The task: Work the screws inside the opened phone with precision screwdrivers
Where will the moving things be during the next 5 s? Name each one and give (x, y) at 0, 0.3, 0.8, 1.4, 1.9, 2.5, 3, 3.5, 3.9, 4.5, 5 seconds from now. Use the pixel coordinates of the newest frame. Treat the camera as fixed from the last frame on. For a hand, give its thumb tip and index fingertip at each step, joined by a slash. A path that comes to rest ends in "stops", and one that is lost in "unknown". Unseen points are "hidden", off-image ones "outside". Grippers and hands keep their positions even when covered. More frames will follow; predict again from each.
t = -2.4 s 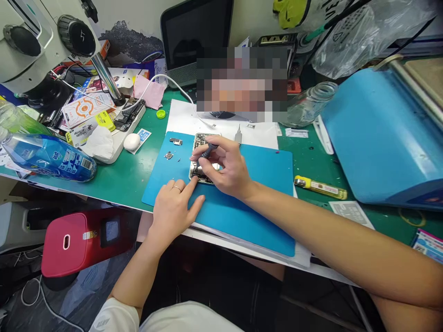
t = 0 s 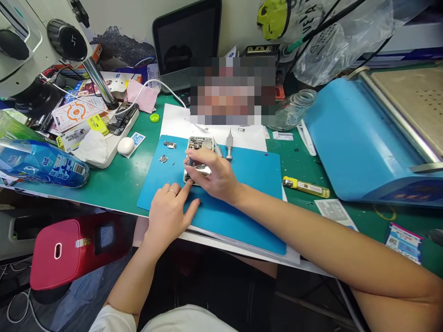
left hand: (196, 197)/(190, 182) (197, 198)/(190, 182) (197, 198)/(190, 181) (196, 198)/(190, 182) (197, 198)/(190, 181) (197, 198)/(190, 181) (197, 198)/(190, 181) (198, 199)/(190, 180) (198, 198)/(190, 180) (178, 185)/(176, 175) (181, 179)/(180, 175)
right hand: (187, 169)/(185, 154) (186, 169)/(187, 150) (185, 169)/(188, 152) (191, 167)/(189, 152) (186, 169)/(189, 150) (192, 165)/(189, 149) (188, 168)/(188, 148) (189, 167)/(189, 146) (191, 164)/(193, 143) (190, 180)/(201, 162) (193, 177)/(207, 156)

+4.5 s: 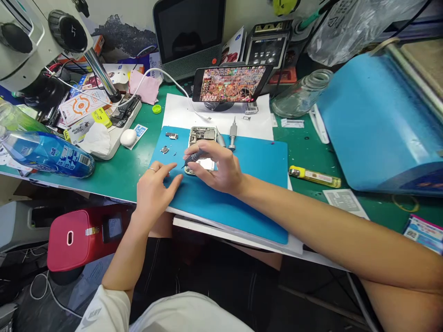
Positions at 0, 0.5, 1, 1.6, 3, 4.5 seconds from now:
grey precision screwdriver: (194, 157) (196, 154) (197, 152) (197, 148) (198, 145) (200, 142)
left hand: (178, 175)/(177, 165) (181, 169)/(181, 165) (166, 165)/(169, 165) (162, 168)/(165, 161) (180, 172)/(186, 163) (181, 170)/(180, 173)
right hand: (189, 168)/(197, 148) (191, 165)/(202, 142) (191, 163)/(199, 140) (191, 160)/(199, 137) (192, 156)/(200, 130) (194, 154)/(201, 128)

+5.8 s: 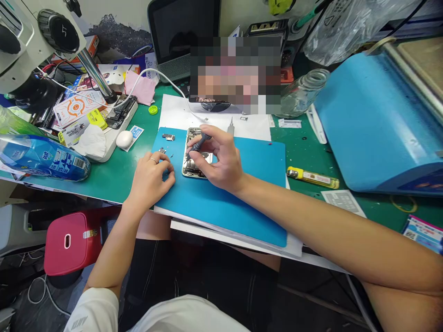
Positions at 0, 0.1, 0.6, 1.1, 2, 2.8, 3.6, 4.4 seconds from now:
grey precision screwdriver: hidden hidden hidden hidden hidden hidden (246, 138) (253, 129)
left hand: (170, 171)/(171, 173) (170, 171)/(171, 173) (174, 172)/(177, 165) (184, 168)/(184, 171) (163, 167)/(164, 171) (170, 178)/(175, 175) (194, 196)/(190, 180) (183, 190)/(179, 178)
right hand: (191, 156)/(198, 130) (191, 156)/(197, 131) (191, 157)/(197, 130) (191, 156)/(198, 130) (195, 150)/(204, 125) (196, 149)/(204, 123) (245, 140)/(231, 145) (233, 145)/(223, 144)

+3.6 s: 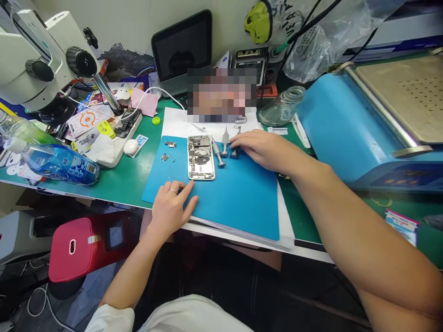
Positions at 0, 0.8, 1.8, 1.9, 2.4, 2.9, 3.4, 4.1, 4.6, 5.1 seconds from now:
grey precision screwdriver: (217, 151) (217, 151) (217, 151) (217, 151) (217, 151) (217, 151) (217, 151) (223, 148) (240, 141) (242, 148)
left hand: (196, 196)/(192, 181) (186, 191)/(182, 180) (187, 190)/(182, 178) (187, 191)/(182, 178) (188, 189)/(179, 173) stops
right hand: (240, 146)/(228, 150) (230, 150)/(221, 149) (226, 153)/(219, 154) (226, 153)/(219, 155) (224, 156)/(217, 156) (224, 156)/(218, 156) (224, 157)/(217, 156) (227, 152)/(220, 152) (250, 140)/(231, 141) (254, 130)/(240, 136)

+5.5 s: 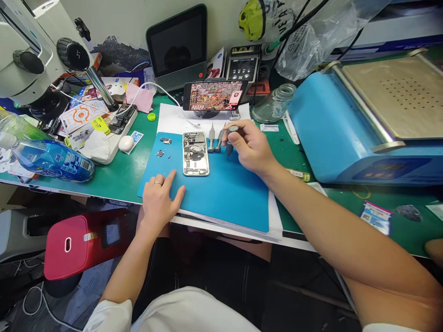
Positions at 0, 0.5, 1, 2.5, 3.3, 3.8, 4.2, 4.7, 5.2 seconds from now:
grey precision screwdriver: (212, 136) (212, 136) (212, 136) (221, 139) (200, 138) stops
grey precision screwdriver: (230, 143) (228, 131) (223, 130) stops
left hand: (183, 185)/(175, 171) (184, 186)/(175, 172) (183, 185)/(175, 172) (192, 189)/(187, 173) stops
right hand: (230, 135)/(225, 131) (226, 146)/(217, 145) (212, 154)/(207, 148) (217, 154)/(218, 126) (190, 164)/(197, 138) (192, 160)/(197, 136) (195, 158)/(200, 134) (194, 159)/(198, 136) (195, 159)/(198, 138)

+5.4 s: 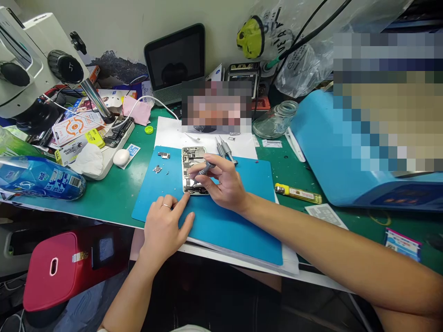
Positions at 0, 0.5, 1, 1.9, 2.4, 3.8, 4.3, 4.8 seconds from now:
grey precision screwdriver: (206, 169) (205, 169) (205, 169) (204, 173) (196, 177) (194, 183) (196, 181) (198, 177)
right hand: (197, 180)/(202, 158) (200, 180)/(203, 159) (204, 180)/(208, 160) (195, 183)/(201, 168) (192, 186)/(192, 171) (189, 189)/(184, 183) (191, 188)/(188, 178) (193, 186)/(196, 172)

